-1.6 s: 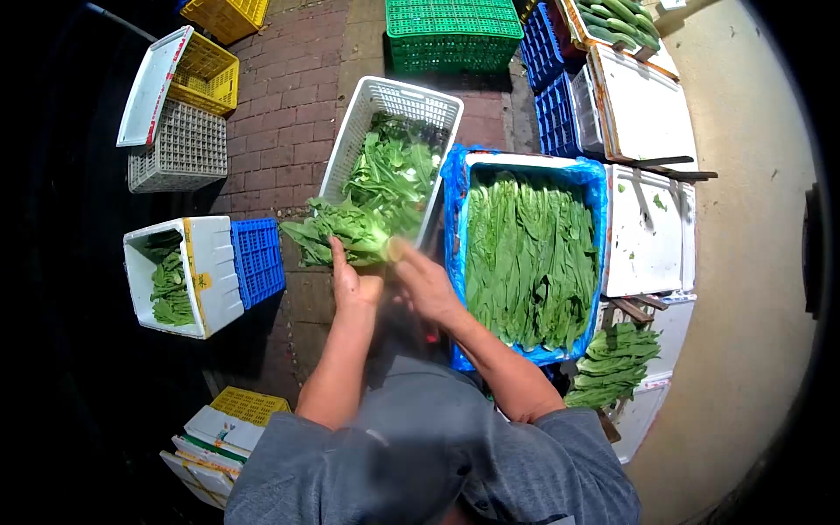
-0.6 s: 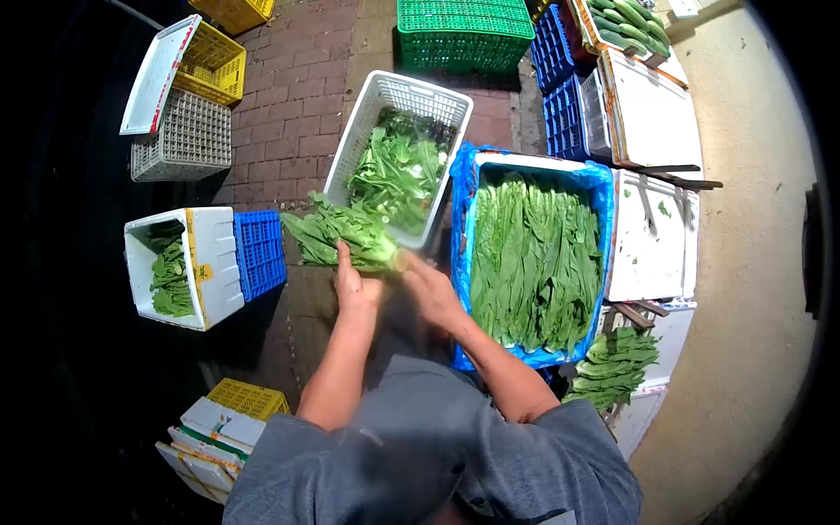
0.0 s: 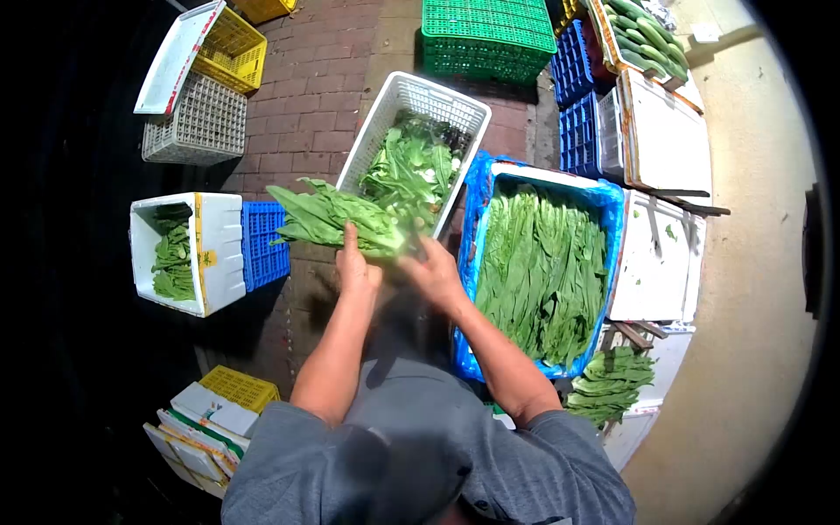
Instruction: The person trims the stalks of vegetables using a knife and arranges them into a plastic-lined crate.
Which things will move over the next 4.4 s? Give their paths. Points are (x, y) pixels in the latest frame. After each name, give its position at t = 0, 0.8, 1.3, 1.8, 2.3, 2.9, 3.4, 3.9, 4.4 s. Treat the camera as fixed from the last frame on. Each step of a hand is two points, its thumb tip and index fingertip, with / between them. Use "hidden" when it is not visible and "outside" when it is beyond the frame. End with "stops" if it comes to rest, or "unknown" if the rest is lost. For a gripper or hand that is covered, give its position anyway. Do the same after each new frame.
red-handled knife: hidden hidden (413, 272) (438, 229) (485, 342) (529, 433) (514, 431) (519, 422) (548, 427)
head of long-leaf lettuce: (341, 220) (331, 217) (349, 230) (340, 235) (376, 201) (647, 375) (634, 359) (627, 355) (625, 348)
long lettuce leaf: hidden hidden (364, 202) (405, 173) hidden hidden hidden hidden hidden
left hand: (347, 223)/(359, 220) (372, 232)/(363, 228) (359, 239)/(371, 237) (333, 242)/(348, 233) (362, 234)/(377, 219) (617, 402)/(621, 389) (626, 365)/(629, 353) (612, 365)/(626, 344) (589, 384)/(587, 373)
right hand: (401, 259)/(411, 234) (408, 267)/(410, 257) (411, 268)/(412, 258) (424, 225)/(425, 228) (472, 312)/(475, 304) (550, 411)/(548, 403) (527, 420)/(521, 415) (531, 411)/(526, 407) (562, 415)/(559, 407)

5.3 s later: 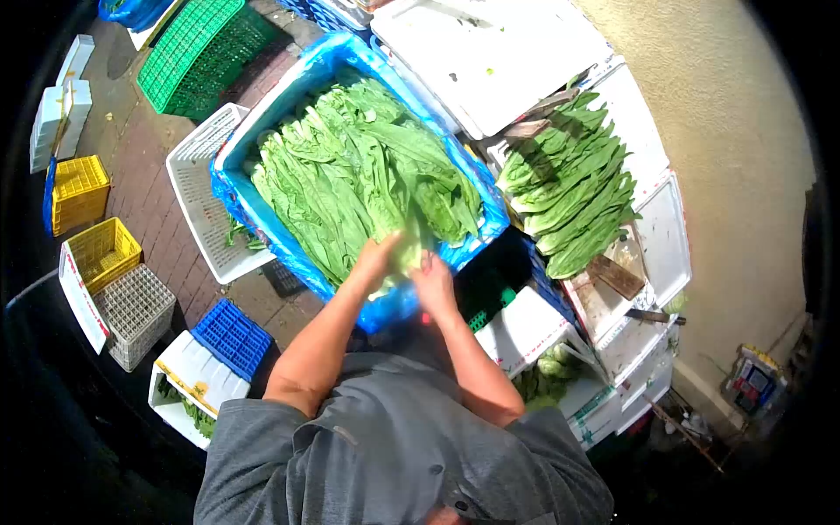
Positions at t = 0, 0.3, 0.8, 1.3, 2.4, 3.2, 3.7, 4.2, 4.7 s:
red-handled knife: (425, 299) (419, 301) (479, 255) (481, 252) hidden (407, 302) (214, 323) (188, 320) (190, 297)
head of long-leaf lettuce: (391, 210) (385, 211) (417, 204) (421, 199) (365, 207) (186, 265) (187, 291) (184, 301) (184, 319)
left hand: (399, 233)/(402, 240) (400, 232)/(398, 237) (418, 233)/(424, 238) (419, 224)/(431, 225) (346, 261)/(357, 260) (200, 300)/(221, 281) (182, 297)/(199, 280) (176, 301)/(192, 287) (172, 320)/(181, 303)
right hand: (411, 268)/(416, 256) (402, 272)/(409, 258) (472, 219)/(478, 212) (464, 219)/(476, 212) (401, 287)/(419, 262) (395, 275)/(391, 263) (214, 340)/(195, 293) (199, 327)/(185, 307) (195, 302)/(192, 285)

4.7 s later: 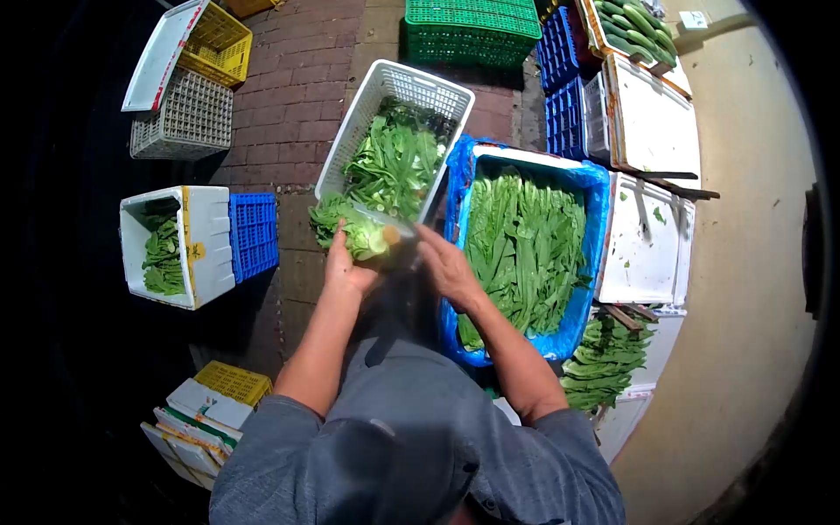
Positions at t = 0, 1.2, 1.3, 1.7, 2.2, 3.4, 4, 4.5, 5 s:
red-handled knife: (411, 232) (529, 405) (526, 408) (506, 407) (512, 407) (500, 402) (503, 408) (503, 398) (504, 385)
head of long-leaf lettuce: (354, 228) (658, 382) (652, 381) (639, 365) (666, 378) (632, 334) (617, 321) stops
head of long-leaf lettuce: hidden hidden hidden hidden hidden hidden hidden (537, 327) (538, 308)
left hand: (342, 217)/(364, 213) (611, 400)/(616, 387) (614, 393)/(622, 371) (613, 375)/(619, 356) (638, 381)/(633, 372) (605, 335)/(602, 330) (588, 315)/(585, 300) (567, 299)/(557, 292) (511, 319)/(503, 315)
right hand: (422, 245)/(418, 225) (553, 390)/(549, 383) (548, 396)/(543, 391) (521, 394)/(514, 389) (525, 396)/(517, 390) (514, 390)/(506, 388) (522, 392)/(513, 388) (525, 362)/(528, 354) (514, 358)/(517, 352)

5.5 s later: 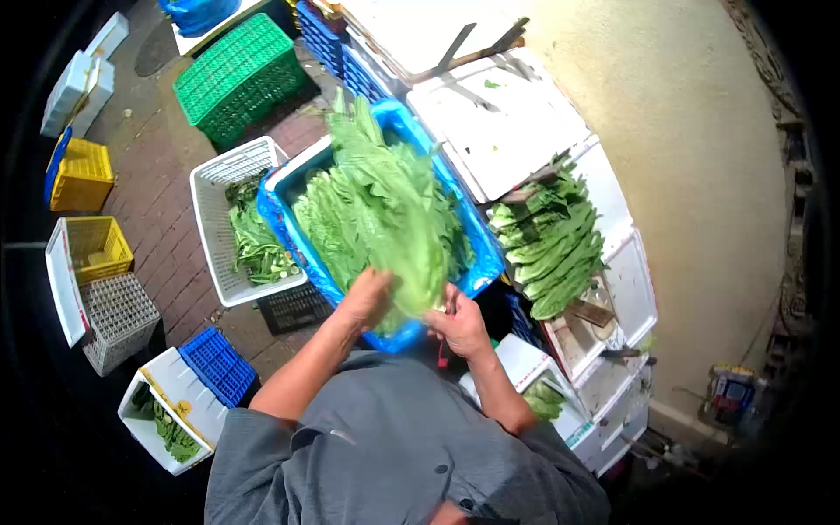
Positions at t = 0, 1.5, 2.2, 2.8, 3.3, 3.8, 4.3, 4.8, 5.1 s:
red-handled knife: (444, 341) (232, 298) (226, 301) (221, 303) (256, 315) (238, 252) (252, 332) (260, 323) (265, 318)
head of long-leaf lettuce: (394, 217) (215, 287) (196, 310) (182, 304) (188, 309) (191, 327) (190, 316) (207, 302) (246, 296)
left hand: (392, 269)/(406, 263) (207, 296)/(226, 277) (193, 314)/(205, 293) (188, 314)/(202, 292) (198, 322)/(210, 300) (197, 343)/(215, 315) (197, 337)/(213, 302) (198, 342)/(219, 315) (234, 303)/(250, 293)
right hand: (424, 315)/(428, 288) (237, 309)/(223, 292) (214, 304)/(205, 290) (198, 301)/(210, 302) (229, 296)/(238, 302) (222, 259)/(230, 256) (223, 328)/(229, 314) (248, 328)/(247, 294) (266, 332)/(246, 303)

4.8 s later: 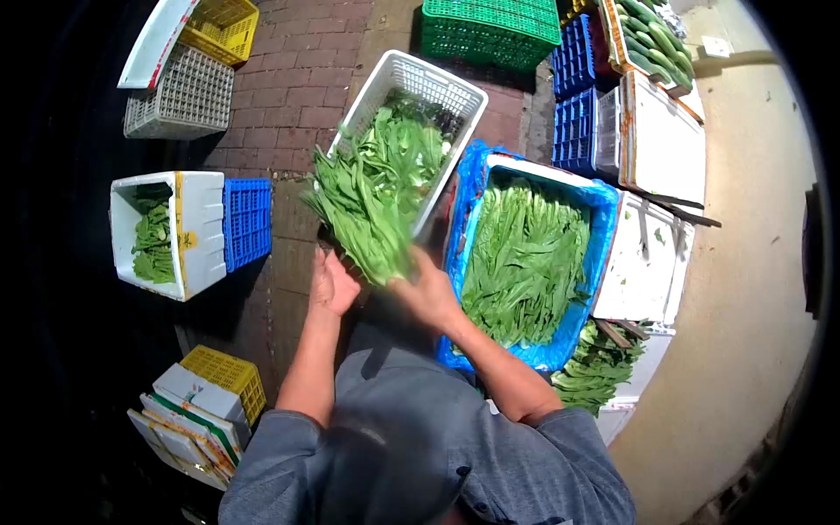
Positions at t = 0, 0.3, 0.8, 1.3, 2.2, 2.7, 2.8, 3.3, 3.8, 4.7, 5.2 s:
red-handled knife: (414, 293) (421, 291) (436, 302) (435, 287) (448, 276) (423, 270) (422, 266) (423, 265) (414, 259) (425, 262) (439, 267)
head of long-leaf lettuce: (364, 217) (388, 233) (380, 222) (374, 217) (374, 236) (364, 232) (366, 231) (366, 233) (360, 234) (334, 218) (348, 208)
left hand: (318, 248)/(353, 230) (373, 230)/(391, 230) (365, 234)/(390, 222) (372, 238)/(385, 228) (357, 229)/(374, 224) (341, 227)/(358, 216) (344, 227)/(361, 215) (347, 229)/(365, 216) (336, 228)/(353, 216) (314, 228)/(334, 212) (345, 252)/(362, 232)
right hand: (395, 285)/(413, 248) (408, 301)/(413, 261) (423, 285)/(423, 289) (426, 287)/(430, 281) (445, 256)/(446, 254) (404, 275)/(424, 244) (397, 273)/(425, 239) (400, 264)/(424, 232) (404, 261)/(414, 230) (420, 219)/(406, 246) (439, 225)/(425, 224)

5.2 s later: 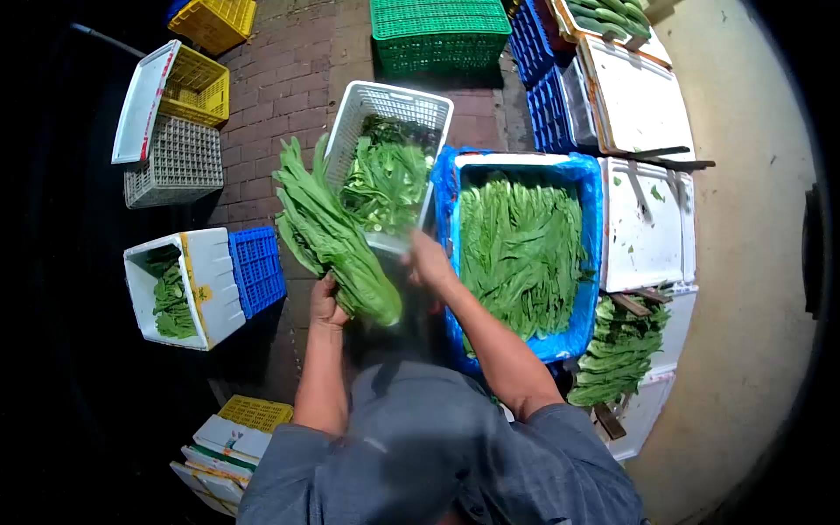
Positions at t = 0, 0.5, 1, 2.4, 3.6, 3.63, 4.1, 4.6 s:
red-handled knife: (424, 273) (529, 364) (598, 423) (573, 421) hidden hidden hidden (467, 325)
head of long-leaf lettuce: (333, 236) (463, 230) (614, 345) (628, 314) stops
head of long-leaf lettuce: hidden hidden hidden hidden (534, 304) (537, 304) (507, 263) (422, 263)
left hand: (330, 274)/(344, 255) (473, 305)/(470, 274) (628, 396)/(625, 387) (599, 410)/(597, 399) (515, 321)/(501, 318) (519, 321)/(507, 319) (497, 296)/(506, 281) (409, 258)/(433, 253)
right hand: (413, 233)/(404, 236) (489, 332)/(499, 306) (615, 408)/(616, 394) (587, 416)/(584, 407) (516, 356)/(527, 346) (518, 357)/(529, 348) (550, 359)/(550, 327) (438, 333)/(476, 285)

